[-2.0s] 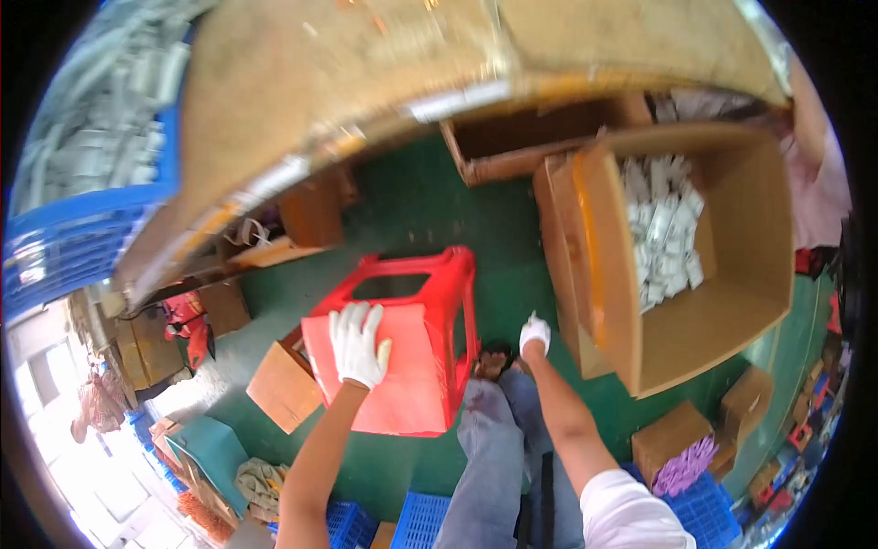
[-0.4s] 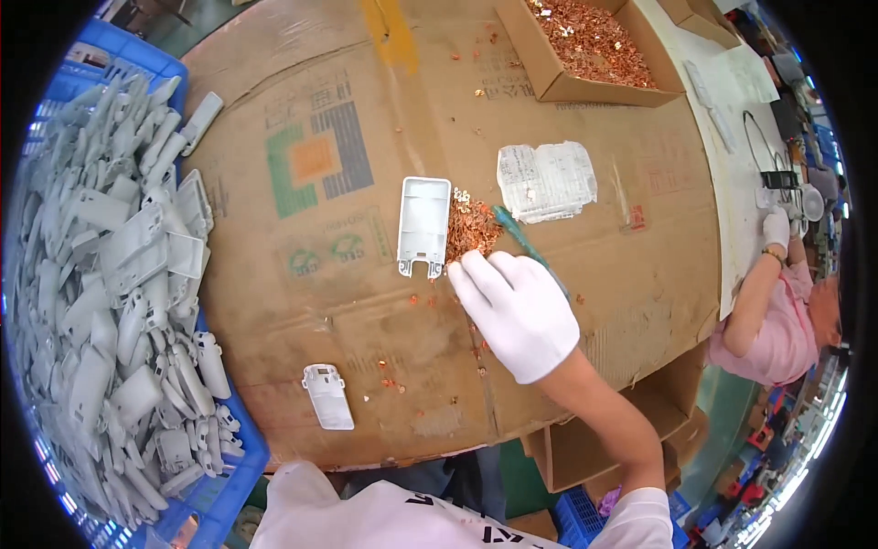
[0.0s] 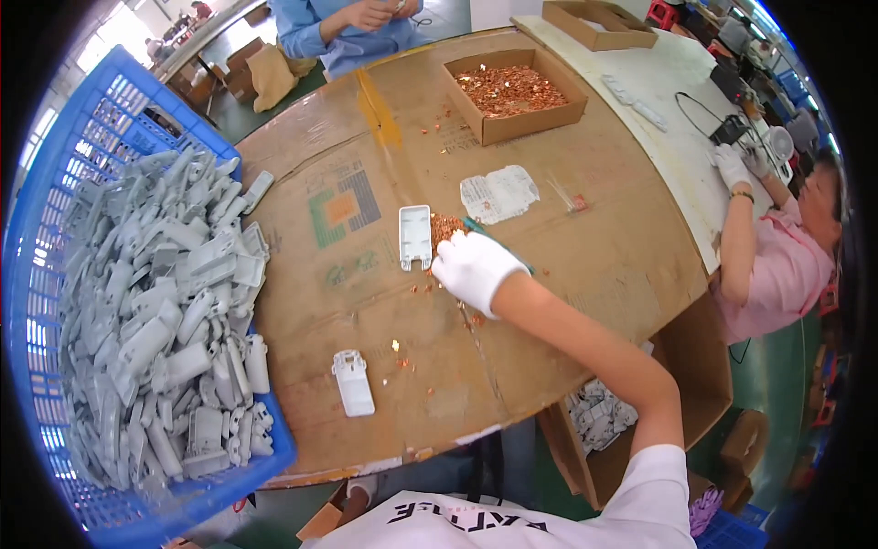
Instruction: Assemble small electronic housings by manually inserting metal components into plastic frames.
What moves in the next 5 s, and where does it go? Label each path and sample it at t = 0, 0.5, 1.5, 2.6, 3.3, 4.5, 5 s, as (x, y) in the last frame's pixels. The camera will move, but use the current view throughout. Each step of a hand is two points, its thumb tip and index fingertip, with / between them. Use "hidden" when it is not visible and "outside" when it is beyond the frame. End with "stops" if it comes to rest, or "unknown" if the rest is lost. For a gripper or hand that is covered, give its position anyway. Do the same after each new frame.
white plastic housing: (353, 383) (353, 383) (373, 344) (371, 346) (370, 350) (386, 358) (374, 381)
left hand: (377, 473)/(370, 475) (364, 433)/(362, 424) (373, 341)/(361, 323) (371, 343)/(355, 319) (372, 347)/(355, 324) (386, 356)/(368, 332) (385, 373)/(366, 348)
right hand: (459, 279)/(452, 272) (462, 242)/(455, 233) (457, 257)/(451, 246) (468, 271)/(466, 259) (455, 267)/(447, 261) (409, 335)/(403, 324) (385, 370)/(373, 368)

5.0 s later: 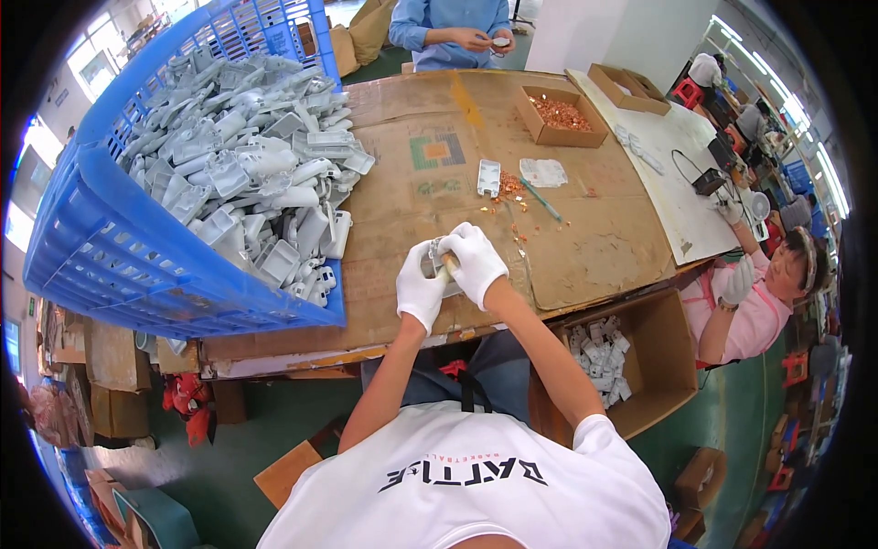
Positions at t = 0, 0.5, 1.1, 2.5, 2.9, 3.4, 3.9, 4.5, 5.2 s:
white plastic housing: (442, 266) (450, 265) (457, 280) (454, 271) (457, 287) (455, 296) (459, 290) (460, 267) (630, 170)
left hand: (447, 268)/(437, 245) (454, 270)/(444, 247) (453, 277)/(453, 261) (444, 260)/(450, 243) (449, 274)/(454, 256) (454, 281)/(455, 270) (456, 282)/(461, 267) (457, 259)/(458, 250) (317, 246)/(308, 211)
right hand: (450, 261)/(445, 254) (454, 255)/(456, 247) (464, 277)/(462, 258) (460, 273)/(458, 245) (465, 288)/(462, 260) (470, 298)/(466, 266) (475, 302)/(471, 282) (465, 294)/(468, 262) (601, 195)/(602, 182)

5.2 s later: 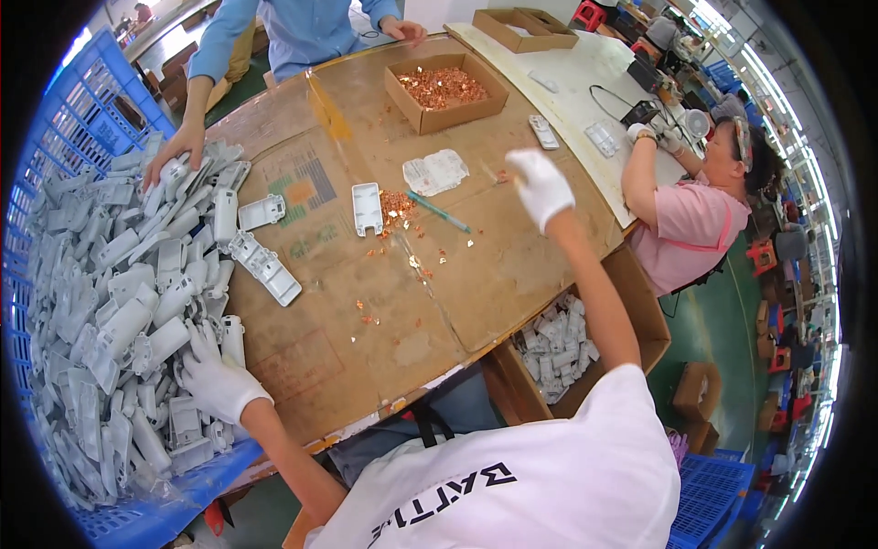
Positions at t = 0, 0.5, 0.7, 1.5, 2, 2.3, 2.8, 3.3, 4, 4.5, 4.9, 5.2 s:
white plastic housing: hidden (233, 351) (322, 367) (359, 358) (363, 371) (379, 366) (384, 374) (377, 357) (375, 360) (374, 351) (365, 343) (356, 318)
left hand: (218, 360)/(191, 332) (248, 336)/(238, 342) (307, 346)/(296, 346) (371, 343)/(354, 319) (372, 349)/(354, 332) (383, 360)/(367, 338) (383, 352)/(376, 338) (367, 334)/(362, 320) (367, 333)/(360, 329) (368, 332)/(364, 320) (364, 327)/(362, 315) (354, 306)/(351, 290)
right hand: (515, 176)/(512, 160) (478, 240)/(477, 226) (472, 236)/(471, 226) (392, 340)/(387, 332) (376, 335)/(371, 327) (383, 340)/(379, 323) (393, 342)/(389, 330) (384, 326)/(375, 309) (390, 347)/(381, 324) (396, 360)/(383, 330) (384, 361)/(377, 331) (371, 337)/(366, 309)

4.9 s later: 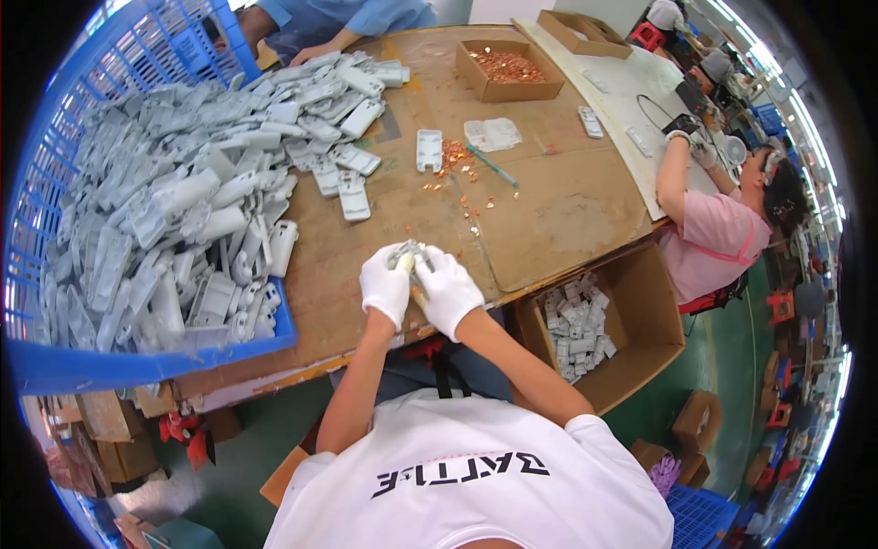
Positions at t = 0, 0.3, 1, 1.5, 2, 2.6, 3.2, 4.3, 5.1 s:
white plastic housing: (410, 261) (411, 227) (602, 117) (610, 121) stops
white plastic housing: (354, 196) (354, 196) (362, 197) (359, 214) (345, 230) (379, 288) (402, 258) (420, 261) (421, 241)
left hand: (407, 257)/(406, 247) (404, 230)/(404, 217) (367, 221)/(351, 203) (370, 232)/(357, 230) (360, 237)/(332, 205) (384, 285)/(365, 242) (402, 266)/(384, 223) (413, 249)/(408, 232) (407, 227)/(408, 218)
right hand: (419, 291)/(419, 260) (415, 260)/(416, 233) (588, 131)/(600, 122) (500, 203)/(493, 195) (503, 210)/(497, 202) (473, 217)/(479, 212) (490, 192)/(489, 184) (423, 248)/(425, 236) (426, 250)/(426, 218)

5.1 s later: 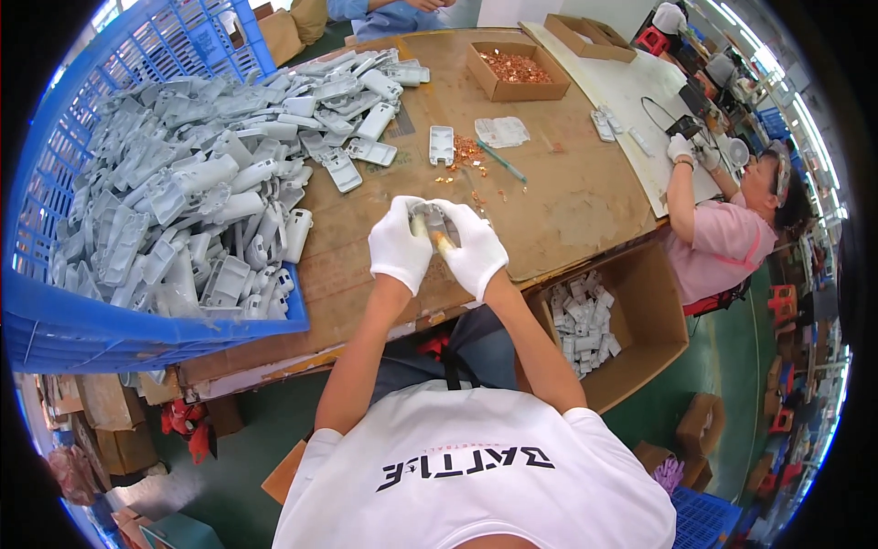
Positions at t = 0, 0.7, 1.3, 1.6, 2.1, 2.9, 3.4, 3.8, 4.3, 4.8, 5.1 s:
white plastic housing: (434, 228) (428, 219) (410, 237) (410, 231) (406, 232) (402, 228) (604, 122) stops
white plastic housing: (342, 170) (342, 170) (342, 170) (342, 170) (342, 170) (342, 170) (341, 178) (364, 213) (370, 220) (393, 238) (395, 222)
left hand: (418, 217)/(420, 208) (419, 212)/(417, 205) (404, 234)/(402, 228) (410, 229)/(409, 221) (400, 228)/(414, 216) (388, 224)/(401, 214) (373, 202)/(360, 188) (356, 222)/(345, 190) (367, 220)/(352, 198) (399, 231)/(390, 214) (401, 226)/(388, 216)
right hand: (437, 240)/(437, 209) (434, 249)/(436, 215) (422, 267)/(415, 238) (424, 262)/(420, 241) (424, 256)/(412, 229) (417, 242)/(404, 228) (592, 128)/(598, 120) (488, 164)/(484, 158) (476, 165)/(472, 163) (492, 169)/(489, 166) (435, 179)/(431, 173)

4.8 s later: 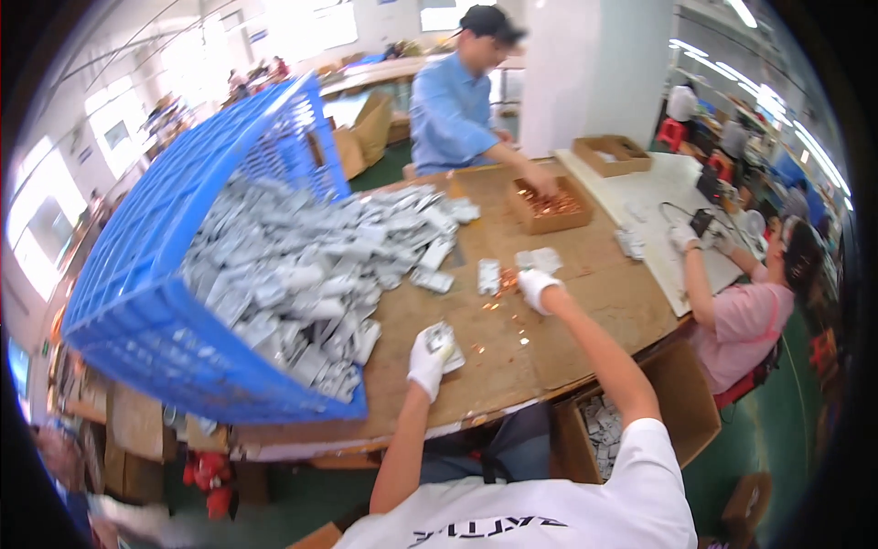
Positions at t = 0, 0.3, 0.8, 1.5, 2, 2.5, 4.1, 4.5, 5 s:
white plastic housing: (444, 349) (447, 335) (458, 340) (462, 354) (461, 343) (451, 329) (627, 231) (628, 222) (628, 222)
white plastic housing: (365, 342) (365, 342) (365, 342) (365, 342) (365, 342) (365, 342) (367, 350) (409, 335) (412, 343)
left hand: (450, 343)/(443, 328) (453, 338)/(442, 329) (461, 344)/(451, 333) (457, 348)/(453, 337) (452, 338)/(451, 331) (446, 328)/(444, 322) (375, 358)/(358, 333) (421, 354)/(403, 332) (411, 341)/(402, 338)
right hand: (530, 290)/(528, 287) (482, 300)/(478, 295) (460, 333)/(462, 323) (463, 344)/(462, 334) (463, 338)/(461, 332) (457, 335)/(454, 316) (627, 239)/(630, 236) (490, 314)/(493, 302) (491, 306)/(493, 301)

